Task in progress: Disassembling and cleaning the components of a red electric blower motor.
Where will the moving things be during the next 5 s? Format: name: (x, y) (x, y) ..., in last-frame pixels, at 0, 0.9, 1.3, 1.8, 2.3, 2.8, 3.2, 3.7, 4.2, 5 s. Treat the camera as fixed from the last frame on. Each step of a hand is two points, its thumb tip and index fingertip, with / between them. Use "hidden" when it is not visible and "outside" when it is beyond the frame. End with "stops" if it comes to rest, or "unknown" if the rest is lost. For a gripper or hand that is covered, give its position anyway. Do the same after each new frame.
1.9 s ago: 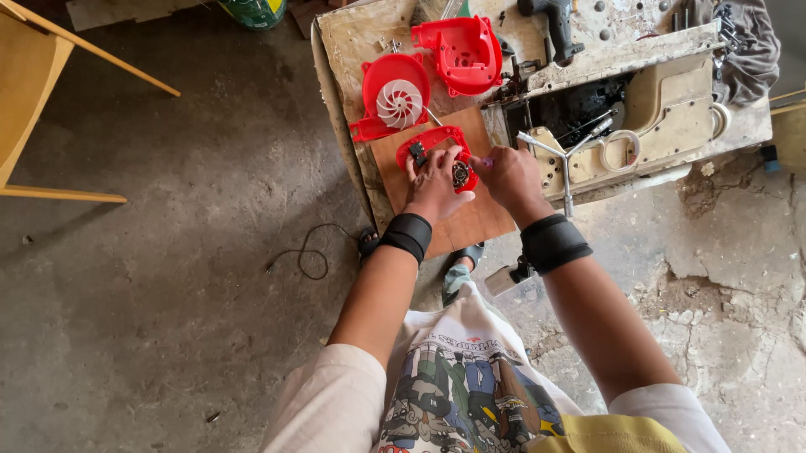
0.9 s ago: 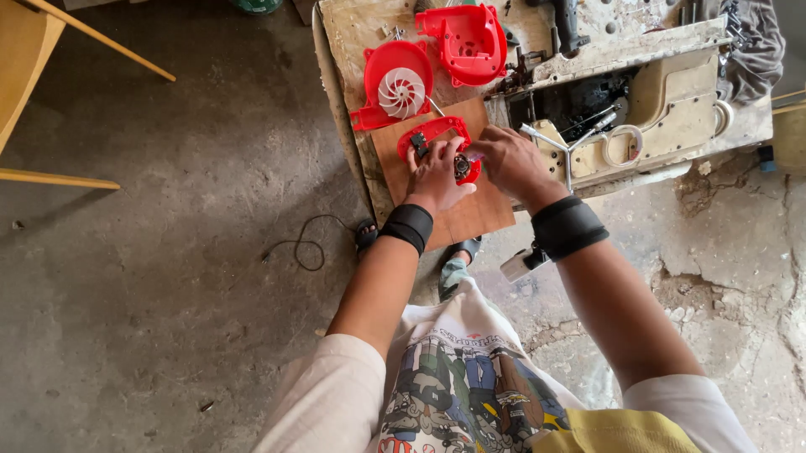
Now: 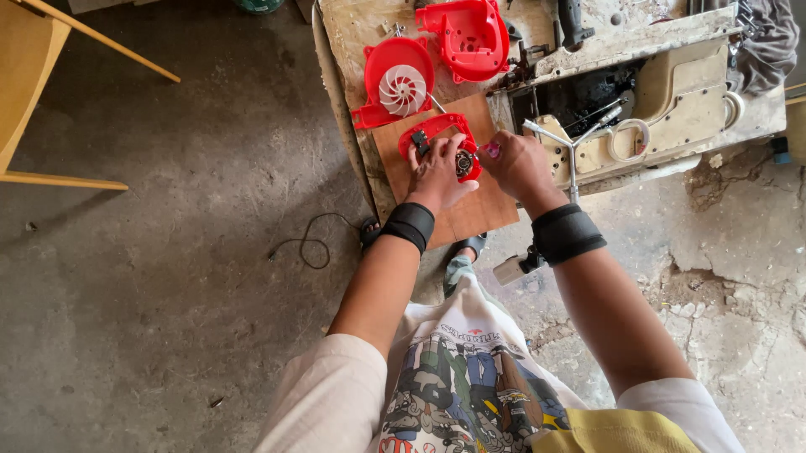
right hand: (478, 153)/(494, 149) (480, 155)/(492, 152) (476, 155)/(491, 150) (480, 149)/(475, 144) (475, 152)/(486, 151) (469, 145)/(485, 149) (474, 151)/(474, 142) (473, 154)/(487, 150) stops

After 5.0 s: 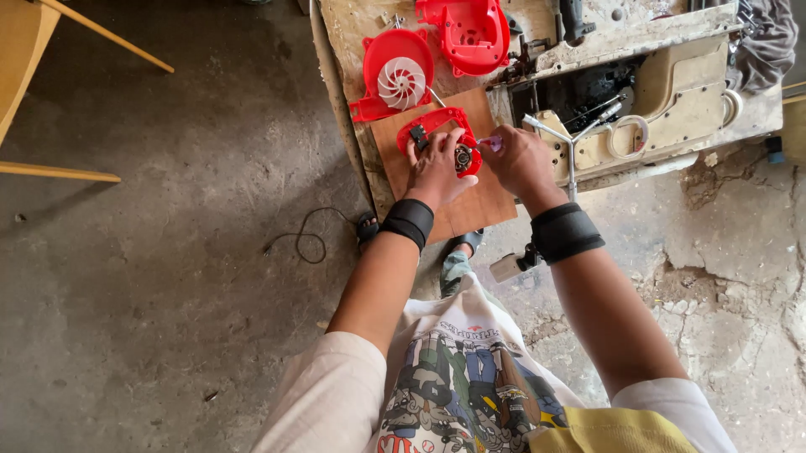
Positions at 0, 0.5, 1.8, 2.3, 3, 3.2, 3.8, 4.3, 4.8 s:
red blower motor housing with handle: (442, 141) (441, 141) (446, 143) (440, 146) (452, 158) (454, 162) stops
pink-handled screwdriver: (491, 143) (490, 148) (476, 165) (479, 165) (495, 161) (494, 160) (486, 159) (479, 159) (491, 158)
left hand: (474, 181)/(460, 129) (474, 181)/(461, 129) (457, 185)/(454, 131) (458, 179)/(443, 133) (445, 154)/(462, 110) (449, 163)/(465, 121) (457, 173)/(457, 121) stops
right hand: (481, 147)/(495, 140) (475, 150)/(493, 147) (471, 172)/(480, 161) (472, 171)/(486, 162) (489, 167)/(500, 157) (486, 167)/(496, 157) (474, 162)/(488, 161) (473, 163)/(479, 149) (481, 160)/(494, 155)

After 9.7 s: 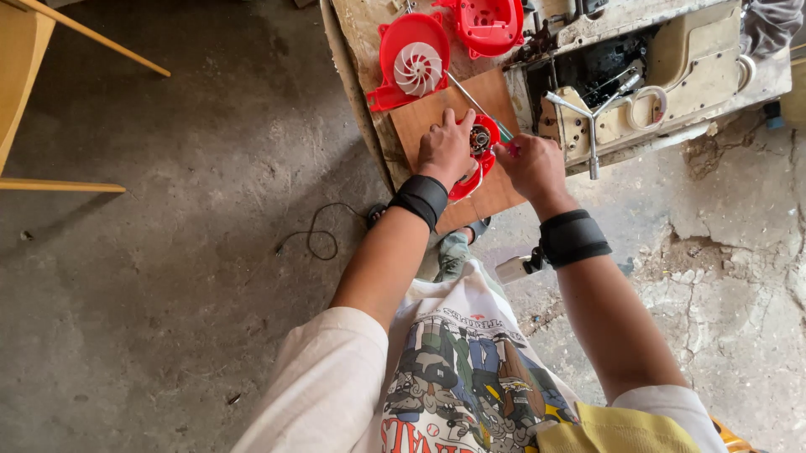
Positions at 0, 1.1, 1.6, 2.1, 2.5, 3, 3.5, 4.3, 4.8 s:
right hand: (494, 148)/(511, 152) (500, 148)/(510, 138) (494, 148)/(510, 144) (492, 152)/(493, 145) (495, 149)/(512, 146) (488, 149)/(511, 155) (498, 154)/(499, 144) (490, 148)/(511, 154) (497, 154)/(494, 144)

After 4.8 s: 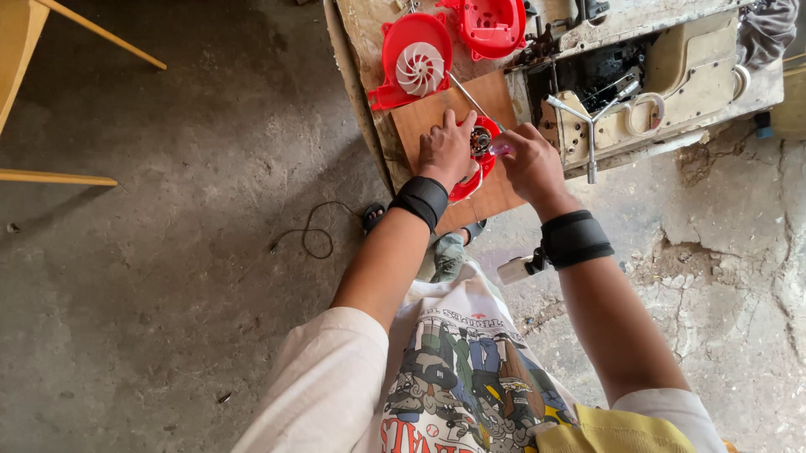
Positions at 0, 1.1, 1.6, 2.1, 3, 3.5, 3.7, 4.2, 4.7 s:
right hand: (499, 156)/(497, 146) (490, 156)/(501, 144) (497, 153)/(512, 146) (492, 153)/(513, 157) (496, 154)/(511, 151) (490, 149)/(511, 160) (490, 148)/(510, 152) (497, 153)/(510, 153) (489, 150)/(511, 161)

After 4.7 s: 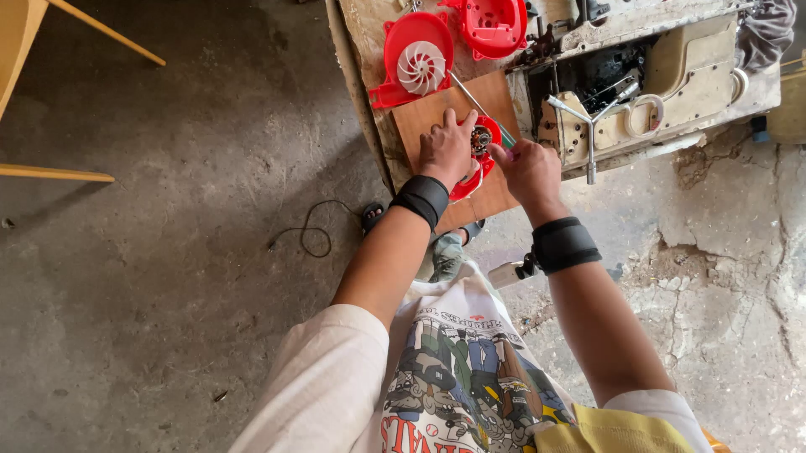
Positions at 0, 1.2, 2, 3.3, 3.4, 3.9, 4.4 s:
pink-handled screwdriver: (511, 155) (503, 151) (500, 125) stops
right hand: (490, 150)/(511, 161) (493, 155)/(503, 145) (489, 131)/(503, 119) (485, 126)/(496, 117) (483, 127)/(496, 117) (481, 127)/(495, 122) (481, 130)/(500, 131)

